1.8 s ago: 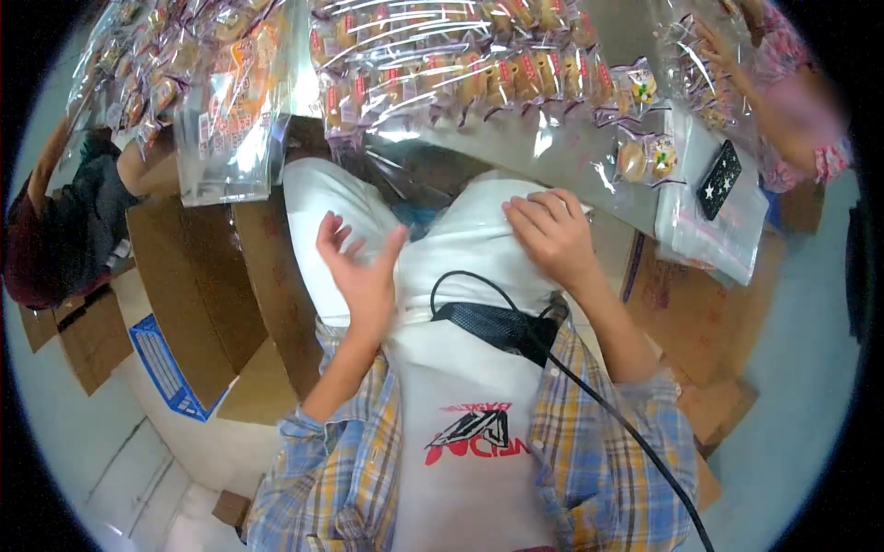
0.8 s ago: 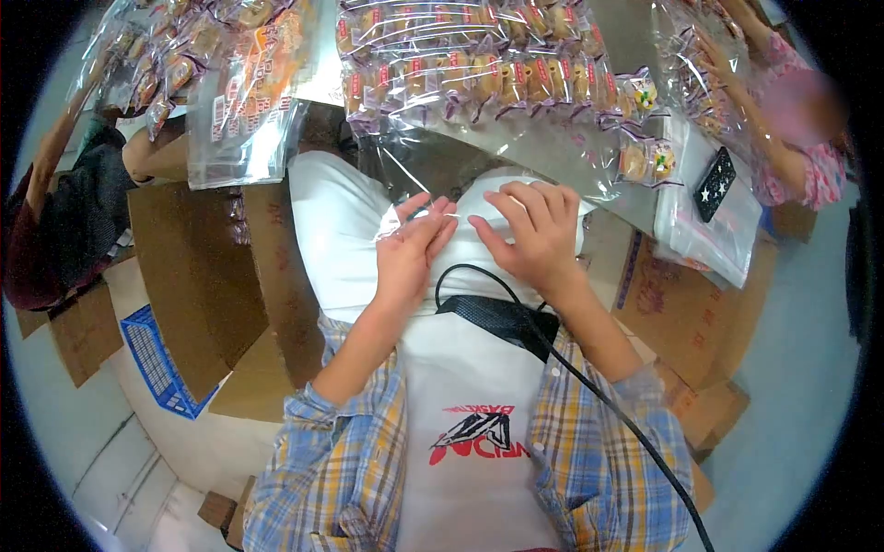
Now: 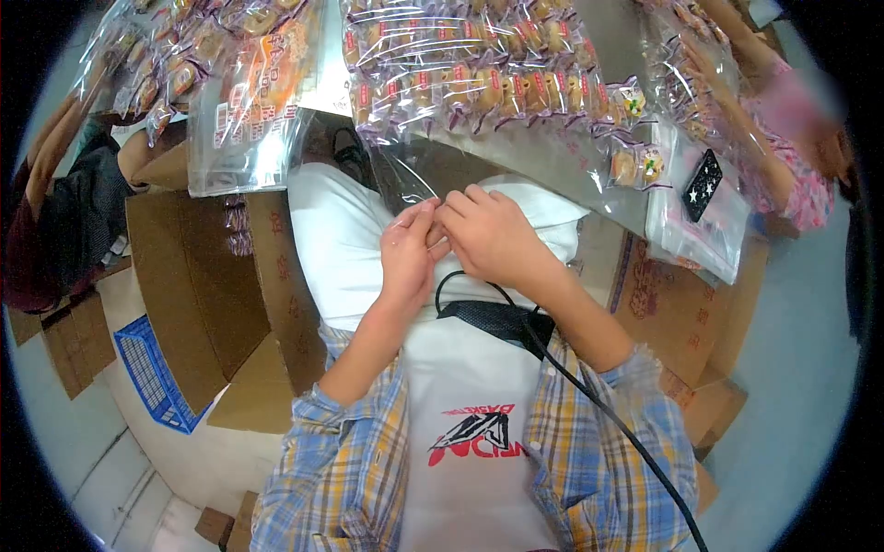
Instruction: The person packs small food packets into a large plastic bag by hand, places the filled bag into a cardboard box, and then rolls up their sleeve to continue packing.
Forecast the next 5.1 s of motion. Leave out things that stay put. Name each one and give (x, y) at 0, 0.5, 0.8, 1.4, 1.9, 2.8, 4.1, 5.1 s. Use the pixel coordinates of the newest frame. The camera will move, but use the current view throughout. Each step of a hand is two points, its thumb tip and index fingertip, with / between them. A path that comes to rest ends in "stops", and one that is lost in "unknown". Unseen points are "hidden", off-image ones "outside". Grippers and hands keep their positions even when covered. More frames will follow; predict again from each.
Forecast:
large clear plastic bag of snack packets: (477, 75) (468, 77) (467, 81) (467, 81) (465, 85) (465, 87) (469, 62) (465, 55)
left hand: (427, 205)/(437, 201) (423, 200)/(433, 196) (411, 205)/(420, 203) (437, 232)/(432, 227) (461, 261)/(455, 245) (431, 251)/(433, 241) (353, 185)/(368, 182) (340, 152)/(335, 146)
right hand: (454, 235)/(447, 219) (452, 246)/(448, 231) (468, 228)/(456, 213) (476, 216)/(452, 198) (472, 204)/(447, 186) (470, 198)/(449, 191) (379, 150)/(377, 108) (370, 112)/(347, 89)

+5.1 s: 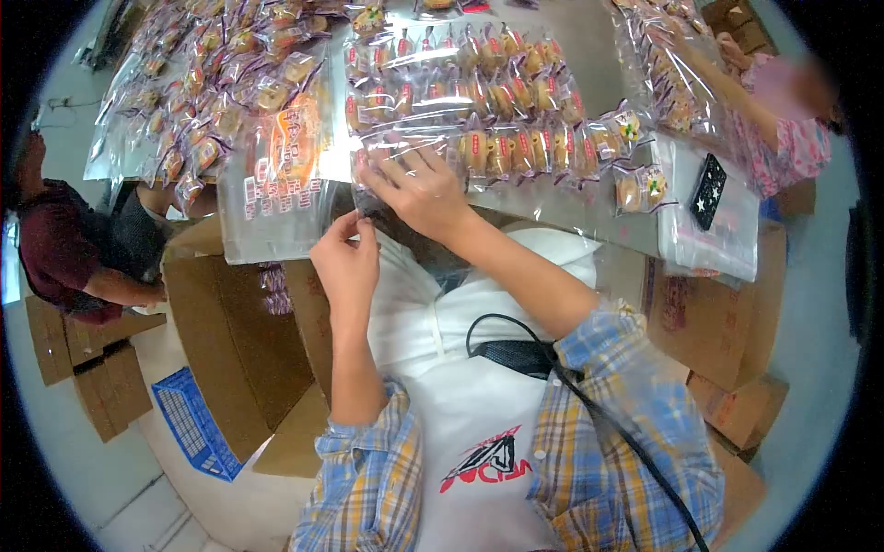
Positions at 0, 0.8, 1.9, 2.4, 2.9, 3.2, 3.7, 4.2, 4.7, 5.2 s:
large clear plastic bag of snack packets: (464, 116) (465, 108) (450, 81) (449, 75) (459, 71) (458, 67) (454, 72) (453, 66) (457, 66) (472, 62)
left hand: (365, 220)/(359, 214) (448, 188)/(448, 154) (454, 183)/(420, 161) (461, 166)/(457, 135) (505, 115)/(513, 85) (514, 113)/(518, 80) (546, 121)/(553, 89) (547, 116)/(550, 82) (565, 131)/(565, 90) (560, 113)/(572, 88)
right hand: (386, 183)/(363, 164) (470, 191)/(465, 140) (438, 133)/(415, 106) (464, 151)/(448, 117) (531, 202)/(529, 167) (527, 203)/(525, 170) (526, 210)/(526, 183) (558, 202)/(561, 175) (588, 135)/(589, 125) (597, 147)/(597, 139)

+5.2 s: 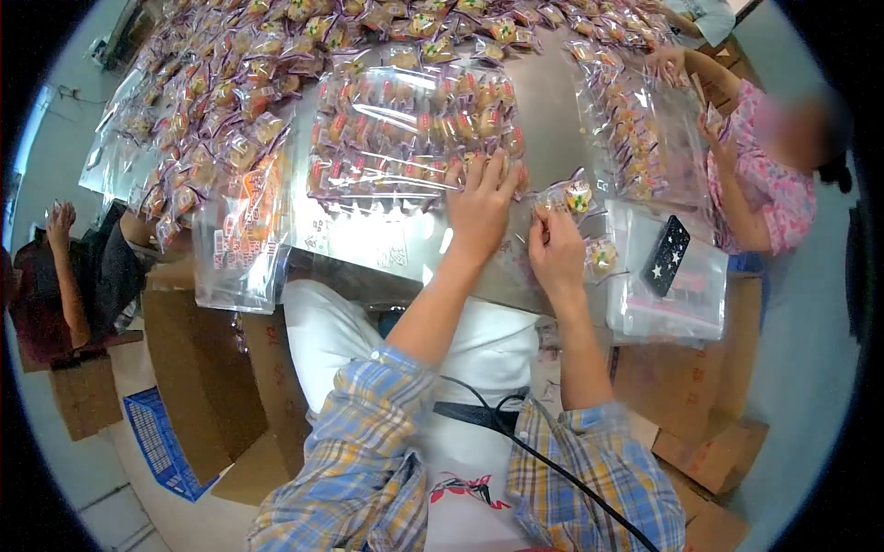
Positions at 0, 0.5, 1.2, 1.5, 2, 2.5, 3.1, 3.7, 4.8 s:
large clear plastic bag of snack packets: (417, 138) (423, 135) (417, 126) (414, 124) (409, 108) (408, 106) (402, 106) (404, 133) (397, 124)
left hand: (502, 189)/(515, 163) (464, 210)/(476, 167) (421, 196)/(434, 158) (408, 179)/(426, 155) (410, 151)/(421, 128) (424, 204)/(419, 191) (425, 200)/(419, 188) (413, 219)/(411, 213) (341, 187)/(335, 146)
right hand: (537, 223)/(539, 214) (494, 253)/(495, 237) (459, 195)/(450, 167) (471, 178)/(454, 143) (456, 167)/(452, 128) (439, 156)/(420, 135) (420, 132)/(402, 104) (446, 187)/(443, 147) (396, 182)/(397, 147)

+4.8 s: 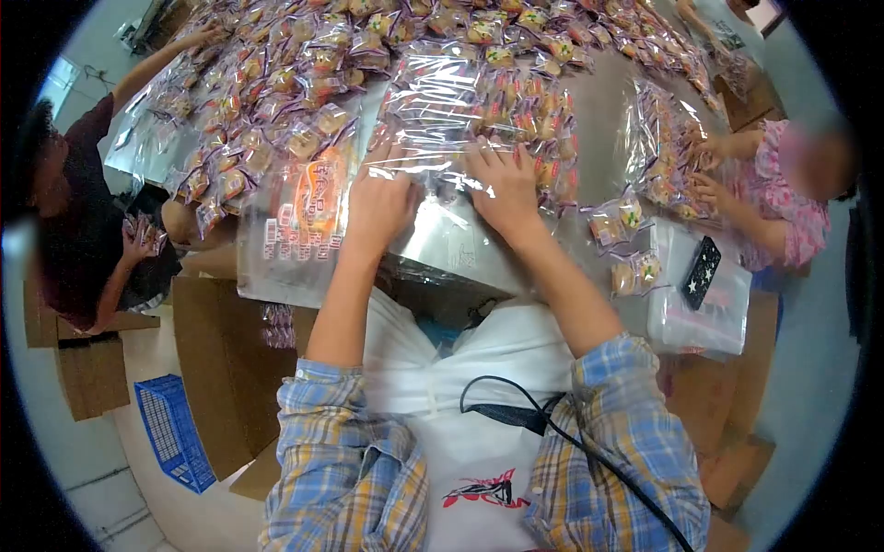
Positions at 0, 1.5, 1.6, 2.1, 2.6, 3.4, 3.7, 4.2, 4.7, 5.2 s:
large clear plastic bag of snack packets: (477, 130) (489, 121) (491, 121) (492, 115) (494, 116) (493, 117) (490, 116) (488, 120) (492, 119) (498, 118)
left hand: (418, 185)/(416, 144) (468, 180)/(476, 141) (466, 178)/(482, 140) (466, 177)/(468, 125) (435, 150)/(445, 123) (466, 164)/(462, 132) (468, 169)/(471, 137) (477, 162)/(480, 132) (487, 174)/(486, 133) (539, 142)/(531, 114)
right hand: (469, 186)/(473, 152) (505, 186)/(515, 142) (506, 178)/(512, 141) (515, 170)/(515, 136) (521, 170)/(536, 150) (505, 169)/(511, 143) (502, 165)/(508, 149) (503, 161)/(512, 137) (513, 187)/(526, 146) (532, 212)/(545, 181)

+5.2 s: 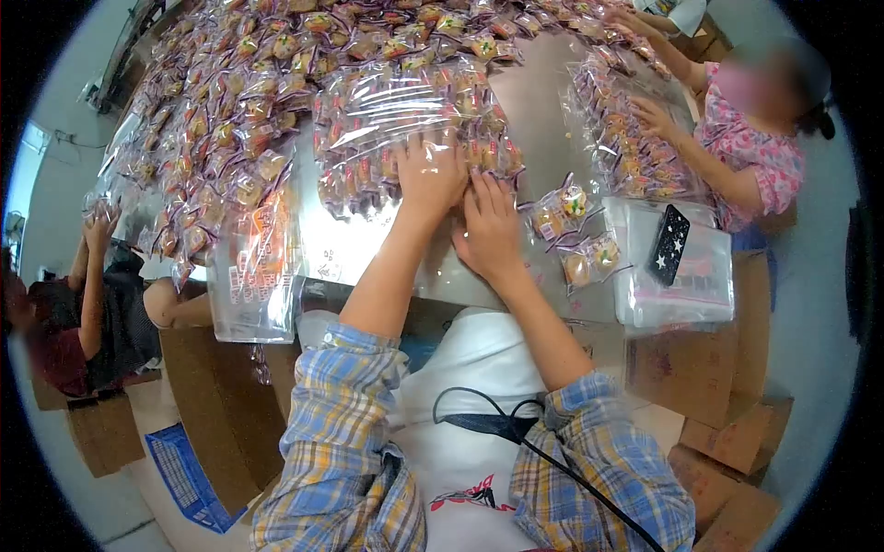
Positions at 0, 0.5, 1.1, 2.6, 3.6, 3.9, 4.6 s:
left hand: (458, 149)/(447, 123) (465, 130)/(463, 101) (470, 128)/(463, 101) (472, 203)/(474, 170) (474, 237)/(478, 212) (508, 223)/(513, 189) (522, 225)/(518, 183)
right hand: (463, 221)/(469, 187) (462, 201)/(469, 168) (464, 200)/(470, 160) (465, 194)/(470, 155) (536, 183)/(535, 170) (534, 199)/(530, 185) (538, 213)/(544, 203)

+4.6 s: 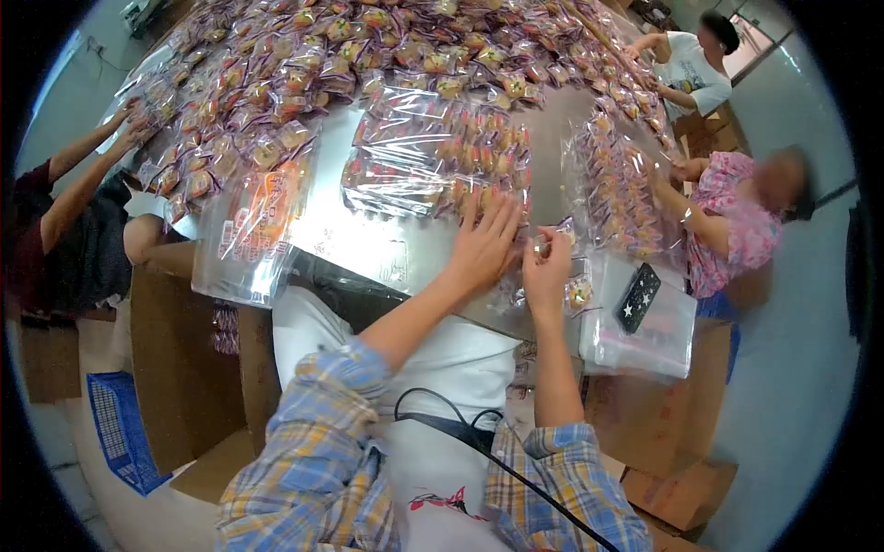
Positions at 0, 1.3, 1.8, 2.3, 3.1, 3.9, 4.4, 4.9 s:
large clear plastic bag of snack packets: (442, 160) (440, 222) (440, 220) (427, 227) (421, 230) (416, 227) (420, 226) (424, 219)
left hand: (514, 248)/(520, 210) (329, 226)/(323, 229) (342, 193)/(331, 210) (334, 187)/(322, 202) (335, 212)/(325, 226) (338, 216)/(317, 220) (338, 217)/(318, 228) (422, 220)/(331, 191)
right hand: (531, 241)/(538, 233) (572, 253)/(561, 251) (548, 230)/(539, 242) (534, 219)/(528, 236) (521, 239)/(523, 253) (525, 243)/(530, 238) (472, 228)/(530, 230) (440, 223)/(530, 219)

